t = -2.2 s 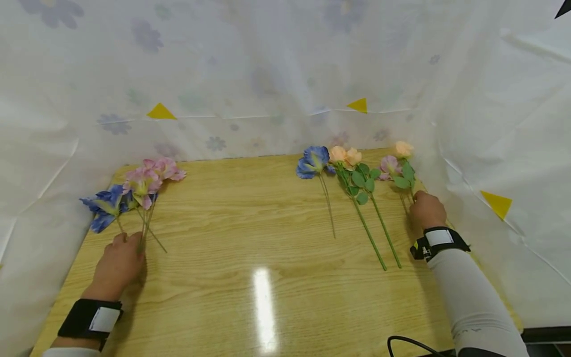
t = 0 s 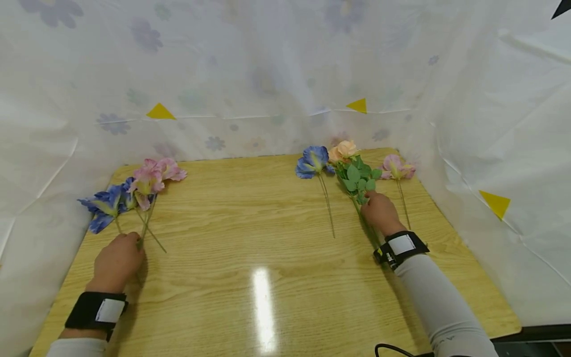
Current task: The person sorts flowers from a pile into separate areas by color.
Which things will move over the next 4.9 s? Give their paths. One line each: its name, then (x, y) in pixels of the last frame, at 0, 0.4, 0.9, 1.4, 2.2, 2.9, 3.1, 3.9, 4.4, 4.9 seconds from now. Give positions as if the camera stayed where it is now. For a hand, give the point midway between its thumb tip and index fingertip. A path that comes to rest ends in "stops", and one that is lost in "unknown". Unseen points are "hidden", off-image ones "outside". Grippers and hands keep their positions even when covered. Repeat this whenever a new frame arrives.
pink flower: (147, 186) (152, 184) (139, 172) (174, 152) (253, 155) (270, 163) (269, 164) (333, 152) (396, 143) (400, 166)
pink flower: (170, 174) (170, 174) (170, 174) (170, 174) (170, 174) (170, 174) (170, 174) (170, 174) (170, 174) (183, 170)
left hand: (140, 246) (137, 245) (141, 231) (178, 214) (246, 218) (268, 223) (270, 224) (196, 216) (163, 230) (161, 235)
right hand: (368, 200) (364, 196) (358, 192) (340, 190) (272, 190) (271, 186) (272, 187) (337, 172) (405, 164) (413, 178)

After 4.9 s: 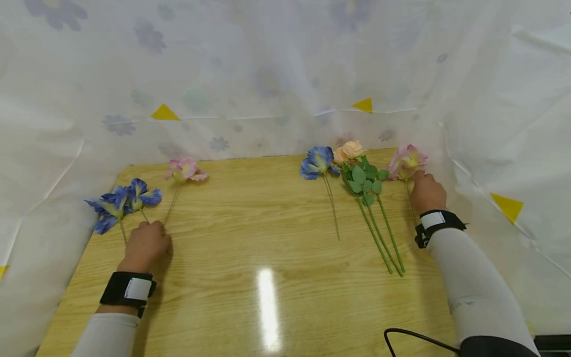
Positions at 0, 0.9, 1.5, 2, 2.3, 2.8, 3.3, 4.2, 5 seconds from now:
pink flower: (183, 176) (182, 175) (180, 161) (198, 143) (225, 135) (256, 141) (273, 148) (336, 138) (423, 139)
left hand: (166, 236) (170, 230) (173, 221) (196, 205) (225, 200) (260, 208) (277, 220) (218, 214) (139, 236)
right hand: (421, 180) (406, 188) (395, 176) (367, 170) (338, 169) (284, 181) (278, 182) (341, 171) (430, 166)

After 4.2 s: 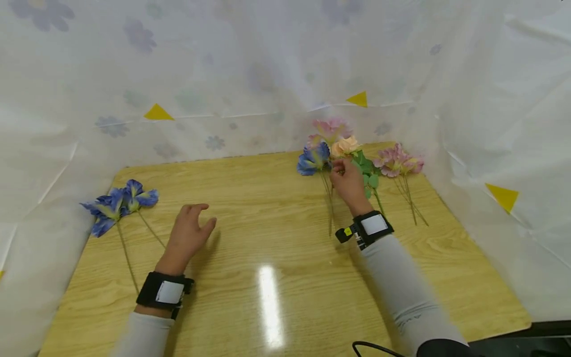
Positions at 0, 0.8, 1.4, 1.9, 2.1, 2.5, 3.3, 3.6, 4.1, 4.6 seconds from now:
pink flower: (330, 134) (418, 132) (413, 155) stops
blue flower: (108, 212) (108, 212) (109, 213) (108, 213) (108, 212) (113, 207) (191, 168) (226, 162) (270, 165) (269, 165)
left hand: (214, 213) (136, 238) (129, 245) (124, 251) (123, 249) (124, 243) (199, 215) (234, 209) (267, 218) (276, 222)
right hand: (337, 167) (425, 160) (419, 178) (414, 178) (403, 174) (382, 167) (349, 169) (318, 179) (274, 190) (273, 191)

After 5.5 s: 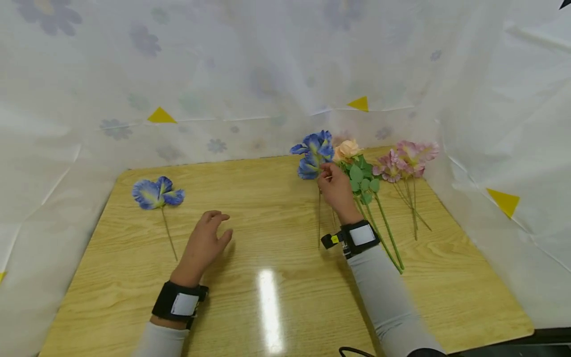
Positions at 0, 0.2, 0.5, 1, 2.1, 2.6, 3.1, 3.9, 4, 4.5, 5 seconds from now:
blue flower: (316, 152) (328, 140) (323, 146) (314, 164) stops
blue flower: (159, 197) (159, 197) (159, 197) (159, 197) (166, 197) (175, 197) (184, 184) (197, 164) (207, 163) (252, 164) (266, 167)
left hand: (233, 224) (202, 222) (169, 225) (168, 235) (159, 244) (157, 246) unknown
right hand: (322, 171) (334, 160) (331, 164) (322, 178) (329, 174) (337, 179) (338, 184) (312, 188) (302, 189) (271, 191) (271, 193)

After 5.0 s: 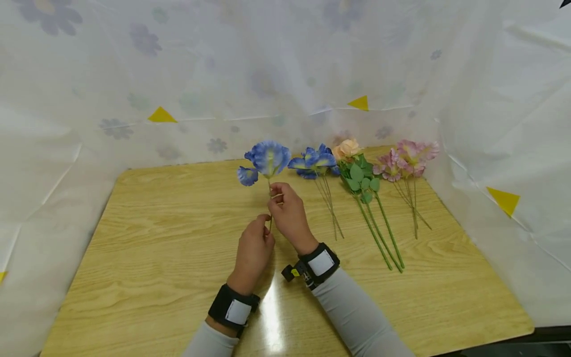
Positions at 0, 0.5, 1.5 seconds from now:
blue flower: (267, 167) (277, 164) (319, 147)
left hand: (272, 226) (270, 226) (217, 222)
right hand: (272, 193) (284, 191) (331, 164)

